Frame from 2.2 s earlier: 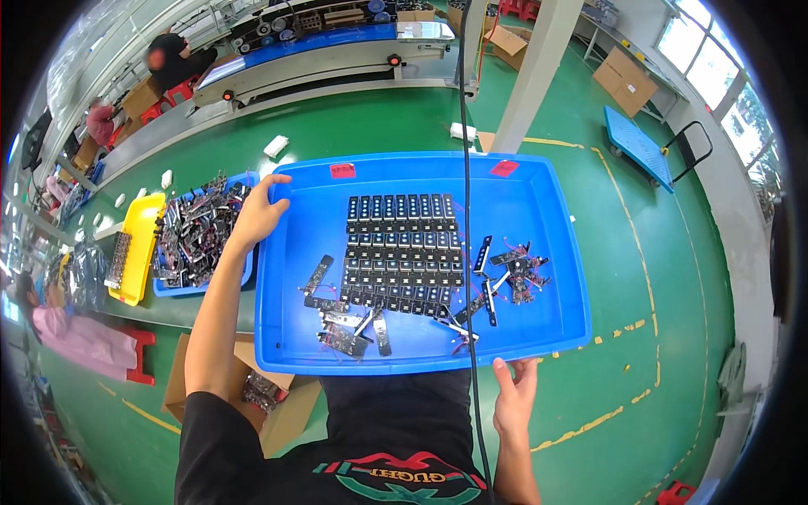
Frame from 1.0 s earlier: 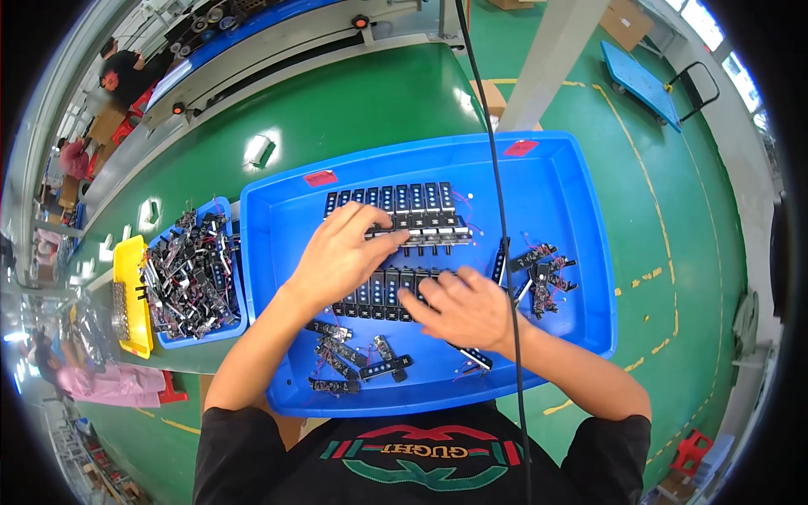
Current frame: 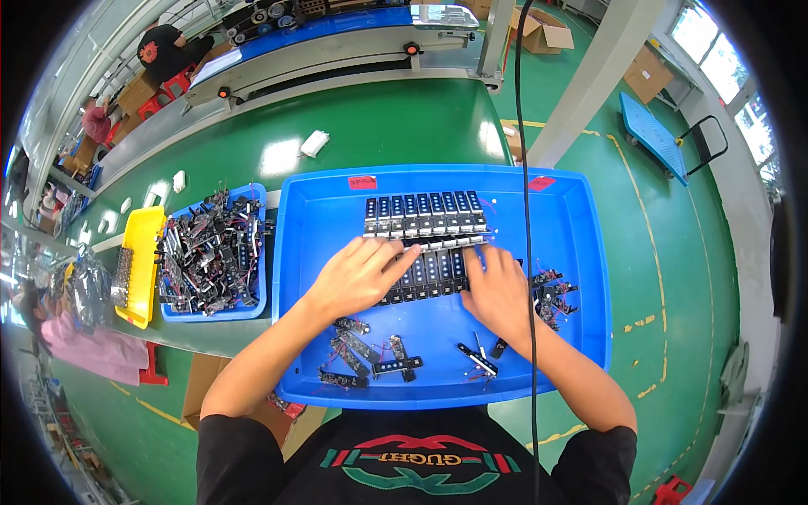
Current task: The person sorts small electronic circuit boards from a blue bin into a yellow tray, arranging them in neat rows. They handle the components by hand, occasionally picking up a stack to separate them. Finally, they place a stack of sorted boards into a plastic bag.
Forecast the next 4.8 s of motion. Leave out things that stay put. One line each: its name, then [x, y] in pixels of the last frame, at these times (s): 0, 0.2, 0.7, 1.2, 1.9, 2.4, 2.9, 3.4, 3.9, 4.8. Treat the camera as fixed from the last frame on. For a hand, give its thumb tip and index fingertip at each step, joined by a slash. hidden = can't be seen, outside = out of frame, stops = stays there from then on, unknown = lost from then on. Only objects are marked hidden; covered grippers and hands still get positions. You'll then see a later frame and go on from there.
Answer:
black circuit board panel: [423, 274] [429, 264] [415, 301] [428, 303] [424, 289] [415, 291] [430, 293] [426, 325] [399, 305] [411, 330]
left hand: [388, 273]/[417, 249] [402, 296]/[418, 276] [412, 316]/[409, 264] [411, 340]/[411, 269] [366, 302]/[378, 253] [360, 316]/[341, 280] [387, 335]/[373, 247] [407, 340]/[418, 293] [423, 310]/[409, 277] [430, 315]/[434, 291]
right hand: [470, 290]/[468, 254] [468, 287]/[481, 257] [465, 289]/[456, 276] [452, 322]/[446, 265] [492, 272]/[492, 245] [489, 293]/[502, 272] [489, 308]/[497, 279] [463, 338]/[451, 307] [437, 291]/[438, 270] [447, 282]/[447, 270]

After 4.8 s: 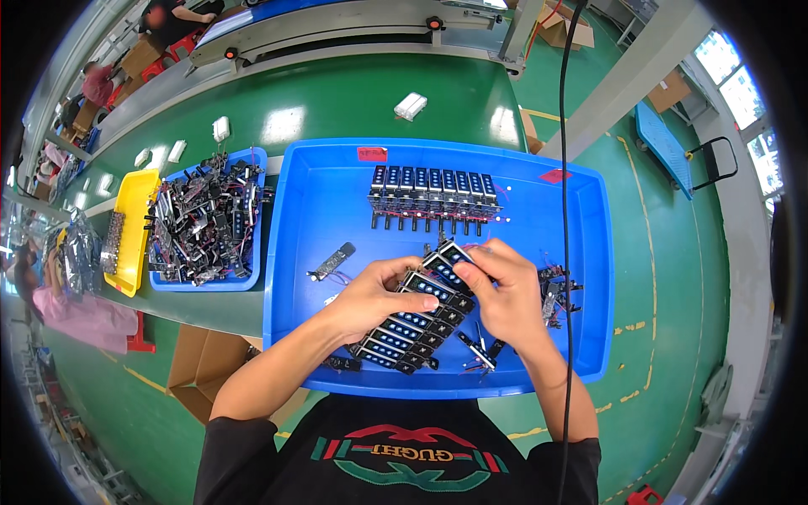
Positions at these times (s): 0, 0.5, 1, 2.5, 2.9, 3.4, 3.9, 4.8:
left hand: [438, 303]/[442, 276] [436, 305]/[437, 275] [425, 324]/[437, 274] [434, 297]/[432, 280] [436, 317]/[435, 281] [436, 304]/[431, 278] [434, 303]/[436, 288] [432, 303]/[430, 292]
right hand: [459, 269]/[460, 256] [490, 251]/[483, 246] [526, 271]/[524, 242] [455, 283]/[461, 268] [453, 285]/[454, 276] [443, 293]/[448, 270] [446, 288]/[451, 274] [473, 278]/[477, 268]

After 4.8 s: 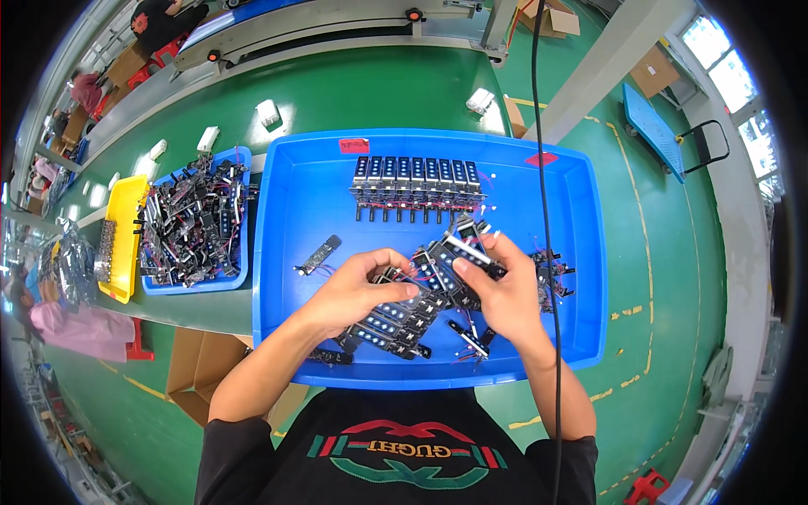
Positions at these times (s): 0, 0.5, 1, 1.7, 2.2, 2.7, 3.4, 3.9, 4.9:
black circuit board panel: [398, 316] [387, 320] [395, 327] [441, 333] [432, 348] [423, 324] [429, 278] [421, 270] [408, 267]
left hand: [421, 292]/[418, 281] [404, 297]/[407, 285] [415, 304]/[419, 294] [470, 301]/[468, 304] [460, 327]/[462, 311] [421, 349]/[445, 275] [413, 298]/[407, 237] [414, 297]/[407, 224] [394, 274]/[390, 231]
right hand: [461, 264]/[465, 255] [509, 272]/[512, 257] [510, 290]/[515, 265] [494, 291]/[498, 281] [510, 290]/[512, 279] [448, 332]/[459, 303] [451, 283]/[479, 261] [441, 276]/[452, 264] [481, 282]/[487, 273]

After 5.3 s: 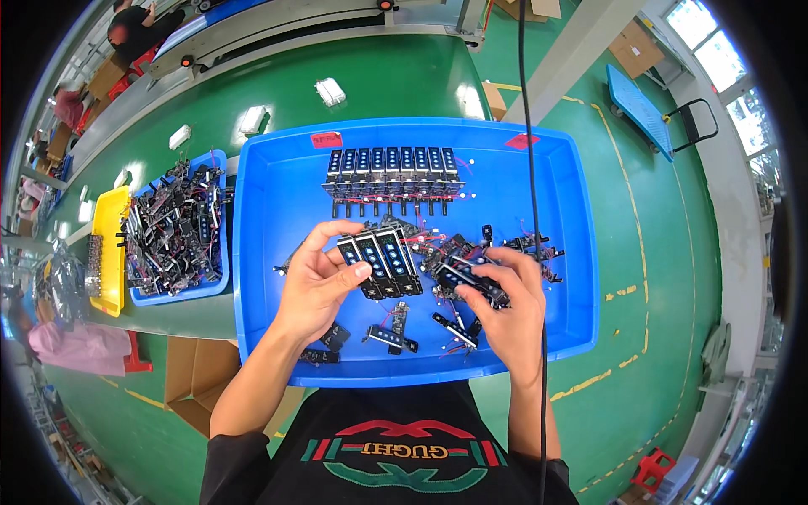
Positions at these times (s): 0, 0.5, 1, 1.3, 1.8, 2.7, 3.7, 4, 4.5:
black circuit board panel: [380, 261] [394, 277] [399, 271] [403, 274] [420, 279] [432, 294] [425, 279] [420, 281] [426, 287]
left hand: [369, 267]/[362, 225] [380, 287]/[377, 248] [392, 282]/[387, 242] [392, 283]/[389, 238] [403, 293]/[403, 246] [409, 314]/[411, 263] [405, 298]/[394, 232] [401, 298]/[390, 247] [401, 293]/[382, 253]
right hand: [470, 289]/[485, 272] [418, 295]/[432, 268] [419, 286]/[432, 265] [430, 285]/[436, 259] [418, 291]/[444, 264] [434, 304]/[454, 269] [425, 300]/[445, 266] [420, 299]/[444, 271] [434, 295]/[450, 260]

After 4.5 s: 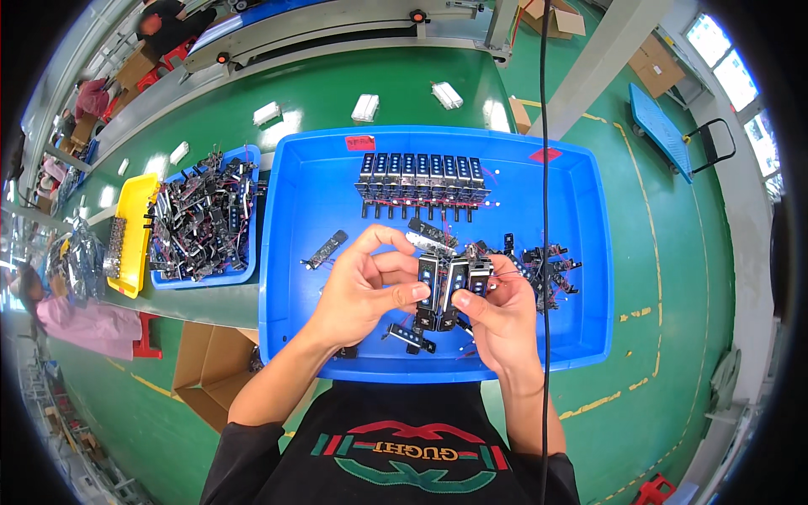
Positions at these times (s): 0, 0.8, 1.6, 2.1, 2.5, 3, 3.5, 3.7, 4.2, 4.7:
black circuit board panel: [448, 285] [382, 300] hidden hidden hidden hidden hidden hidden hidden hidden
black circuit board panel: [422, 173] [422, 173] [429, 230] [428, 266] [430, 265] [432, 264] [438, 269] [446, 270] [449, 274] [458, 272]
left hand: [424, 290]/[408, 251] [385, 309]/[387, 284] [352, 210]/[346, 200] [363, 266]/[362, 226] [369, 260]/[365, 234] [374, 250]/[369, 224] [380, 261]/[380, 231] [378, 253]/[373, 225] [378, 255]/[373, 214] [379, 259]/[369, 212]
right hand: [456, 293]/[472, 262] [474, 325]/[472, 307] [494, 238]/[490, 229] [505, 265]/[505, 239] [492, 266]/[504, 247] [482, 269]/[504, 249] [481, 269]/[493, 244] [481, 272]/[492, 248] [478, 277]/[488, 253] [488, 269]/[501, 246]

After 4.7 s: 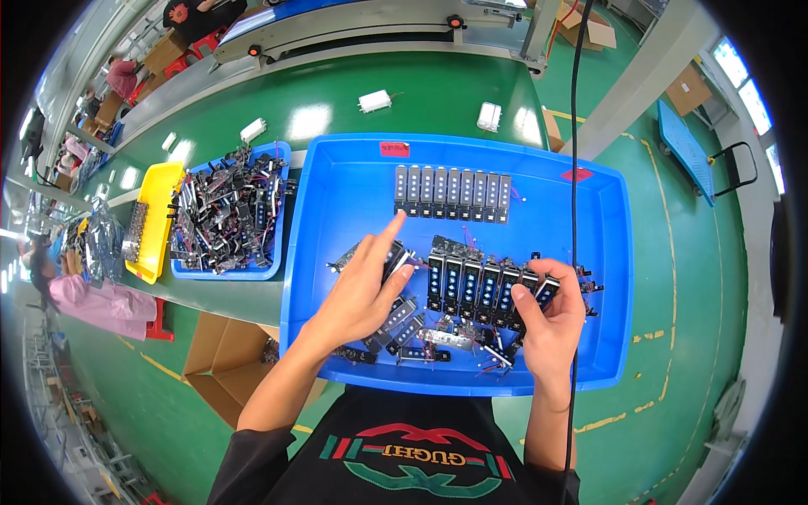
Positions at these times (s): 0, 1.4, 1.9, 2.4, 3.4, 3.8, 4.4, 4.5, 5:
black circuit board panel: [487, 289] [461, 285] [456, 288] [465, 288] [465, 299] [410, 297] [451, 271] [445, 268] [404, 315]
left hand: [409, 270]/[402, 221] [419, 280]/[418, 246] [421, 282]/[419, 247] [440, 288]/[430, 253] [425, 281]/[438, 255] [417, 298]/[421, 260] [434, 285]/[427, 253] [431, 286]/[424, 256] [404, 326]/[416, 290]
right hand: [516, 289]/[531, 266] [481, 287]/[504, 264] [461, 300]/[491, 252] [468, 291]/[503, 260] [477, 309]/[502, 268] [474, 338]/[481, 290] [448, 286]/[468, 262] [447, 289]/[467, 265] [507, 318]/[509, 286]

